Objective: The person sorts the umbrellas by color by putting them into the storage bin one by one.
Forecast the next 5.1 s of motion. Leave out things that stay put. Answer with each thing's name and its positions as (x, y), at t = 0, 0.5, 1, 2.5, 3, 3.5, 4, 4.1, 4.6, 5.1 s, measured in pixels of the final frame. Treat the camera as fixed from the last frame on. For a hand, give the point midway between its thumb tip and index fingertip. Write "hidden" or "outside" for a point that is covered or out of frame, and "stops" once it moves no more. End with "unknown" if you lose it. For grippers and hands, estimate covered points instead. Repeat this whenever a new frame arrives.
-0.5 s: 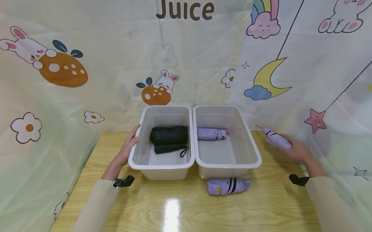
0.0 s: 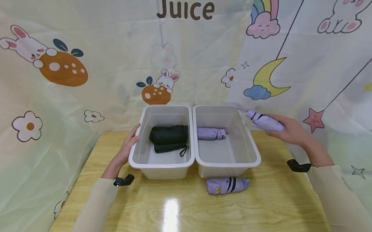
purple folded umbrella with black stripes: (266, 122) (237, 118) (217, 124) (213, 140) (213, 141) (215, 143) stops
right hand: (267, 125) (239, 120) (220, 125) (213, 141) (213, 143) (213, 128) (240, 131) (248, 139) (244, 186) (224, 194)

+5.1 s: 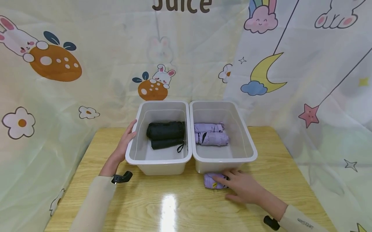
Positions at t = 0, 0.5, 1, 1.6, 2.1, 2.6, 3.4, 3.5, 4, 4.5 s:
purple folded umbrella with yellow smiley sticker: (221, 181) (216, 186) (216, 186) (234, 143) (223, 119) (213, 117) (207, 125) (207, 126) (205, 129) (204, 128)
right hand: (221, 189) (210, 186) (210, 187) (230, 141) (219, 120) (210, 116) (205, 124) (204, 126) (203, 131) (204, 129)

